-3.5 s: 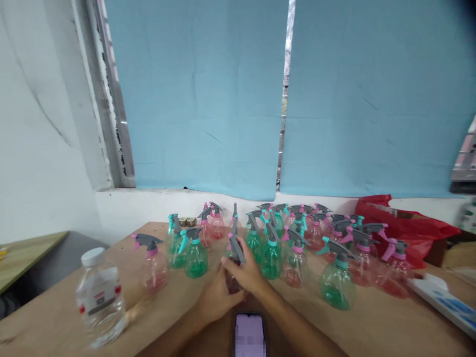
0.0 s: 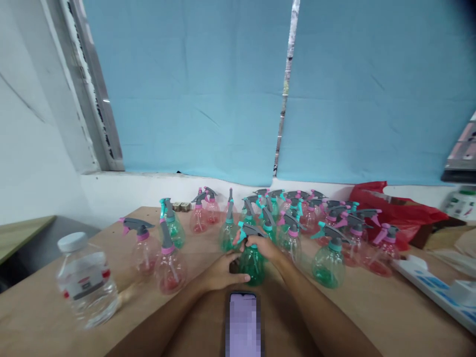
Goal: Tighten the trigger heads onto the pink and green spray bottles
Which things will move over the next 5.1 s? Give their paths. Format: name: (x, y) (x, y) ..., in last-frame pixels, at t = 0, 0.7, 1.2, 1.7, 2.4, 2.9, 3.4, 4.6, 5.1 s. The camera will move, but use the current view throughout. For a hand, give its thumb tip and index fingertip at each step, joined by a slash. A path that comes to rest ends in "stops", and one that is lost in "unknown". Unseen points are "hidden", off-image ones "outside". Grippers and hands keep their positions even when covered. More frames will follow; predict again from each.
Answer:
green spray bottle: (251, 259) (250, 260) (251, 260) (252, 261) (240, 255) (229, 247) (209, 237) (205, 232) (205, 232)
left hand: (250, 279)/(251, 258) (249, 279)/(251, 258) (249, 280)/(250, 258) (249, 281)/(249, 254) (249, 275)/(241, 241) (229, 260)/(226, 238) (216, 240)/(203, 224) unknown
right hand: (248, 242)/(237, 240) (247, 242)/(236, 239) (247, 242)/(237, 238) (247, 243)/(238, 241) (237, 236)/(236, 231) (226, 247)/(225, 238) (242, 229)/(242, 240) (238, 237)/(231, 234) (235, 243)/(230, 229)

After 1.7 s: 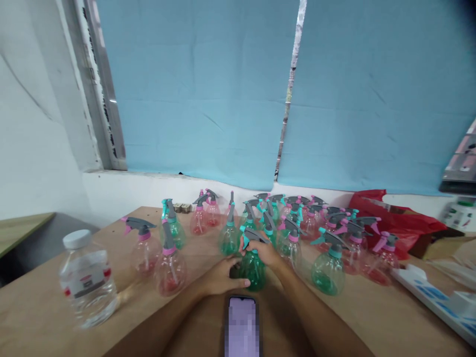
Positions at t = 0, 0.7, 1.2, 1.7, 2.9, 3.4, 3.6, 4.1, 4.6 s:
green spray bottle: (252, 265) (240, 259) (229, 250) (210, 239) (206, 234) stops
green spray bottle: (230, 235) (230, 235) (230, 235) (230, 235) (230, 235) (229, 234) (230, 236) (234, 243) (244, 257)
left hand: (249, 285)/(249, 257) (249, 279)/(242, 244) (229, 263)/(226, 241) (216, 243)/(204, 226) unknown
right hand: (248, 246)/(239, 244) (238, 239)/(237, 234) (227, 250)/(226, 241) (243, 232)/(242, 243) (239, 240)/(232, 237) (236, 246)/(231, 232) (236, 247)/(233, 231) (233, 242)/(240, 225) (238, 234)/(236, 230)

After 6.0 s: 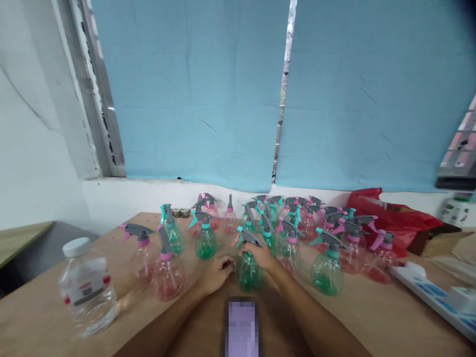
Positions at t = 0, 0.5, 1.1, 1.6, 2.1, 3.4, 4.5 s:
green spray bottle: (249, 265) (249, 267) (250, 267) (248, 265) (249, 267) (230, 244) (225, 235)
left hand: (235, 266)/(236, 271) (235, 267)/(237, 271) (236, 267)/(238, 270) (236, 267)/(239, 269) (236, 267)/(239, 270) (227, 255)/(226, 244) (230, 264)/(234, 247)
right hand: (245, 248)/(238, 245) (245, 248)/(240, 247) (245, 248)/(238, 246) (245, 247)/(235, 242) (245, 247)/(238, 246) (234, 248)/(236, 229) (245, 246)/(238, 234)

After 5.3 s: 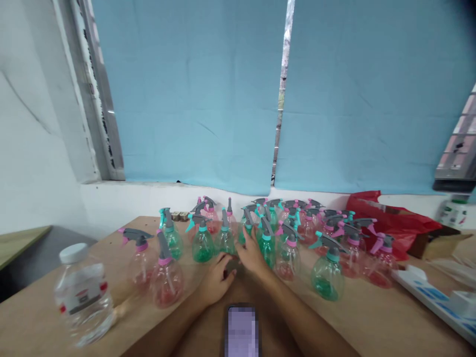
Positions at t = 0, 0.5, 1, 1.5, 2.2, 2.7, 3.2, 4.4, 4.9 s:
green spray bottle: (247, 234) (247, 234) (247, 234) (247, 236) (244, 239) (236, 250) (235, 255) (252, 274) (251, 277)
left hand: (234, 271)/(239, 263) (235, 270)/(240, 262) (235, 271)/(239, 262) (234, 270)/(239, 262) (232, 266)/(235, 256) (231, 265)/(232, 250) (231, 265)/(231, 247) (233, 271)/(233, 277) (234, 274)/(236, 278)
right hand: (237, 241)/(242, 225) (237, 242)/(240, 228) (239, 241)/(240, 226) (240, 239)/(239, 229) (246, 231)/(241, 229) (239, 239)/(233, 238) (237, 240)/(242, 232) (244, 246)/(236, 243) (246, 248)/(239, 249)

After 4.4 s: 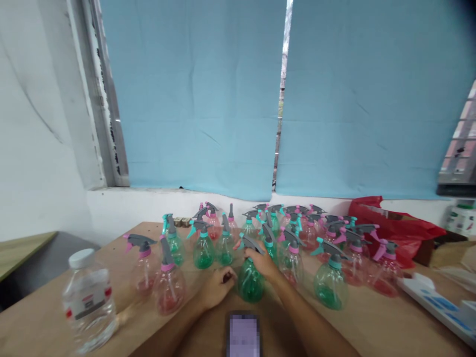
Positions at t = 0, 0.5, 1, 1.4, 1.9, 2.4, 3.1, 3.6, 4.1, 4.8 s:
green spray bottle: (251, 277) (251, 279) (251, 279) (251, 279) (251, 280) (251, 279) (250, 274) (247, 271) (239, 259) (242, 250)
left hand: (235, 277)/(236, 283) (236, 281)/(238, 284) (236, 281)/(238, 284) (236, 281)/(238, 285) (236, 282)/(238, 285) (236, 282)/(239, 285) (237, 281)/(238, 275) (243, 284)/(237, 286) (240, 277)/(230, 275) (241, 280)/(243, 278)
right hand: (246, 252)/(238, 249) (248, 254)/(241, 255) (247, 254)/(239, 254) (248, 254)/(238, 249) (249, 256)/(241, 255) (248, 255)/(239, 253) (246, 248)/(243, 243) (249, 244)/(250, 235) (243, 253)/(243, 237) (262, 229)/(258, 224)

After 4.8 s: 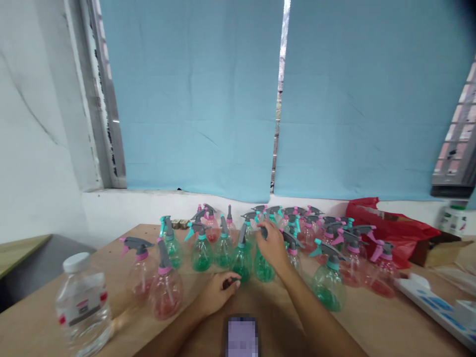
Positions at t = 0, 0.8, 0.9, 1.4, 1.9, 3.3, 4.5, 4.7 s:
green spray bottle: (264, 259) (263, 278) (259, 278) (247, 273) (244, 275) (248, 282) stops
left hand: (239, 282)/(242, 281) (238, 284)/(240, 273) (238, 284)/(240, 272) (237, 292)/(240, 271) (240, 289)/(240, 272) (242, 301)/(241, 278) (238, 294)/(238, 281) (236, 291)/(236, 287)
right hand: (260, 231)/(257, 226) (261, 245)/(254, 232) (255, 246)/(247, 235) (239, 248)/(238, 233) (238, 253)/(234, 246) (243, 259)/(237, 257) (244, 261)/(235, 254) (244, 260)/(237, 258)

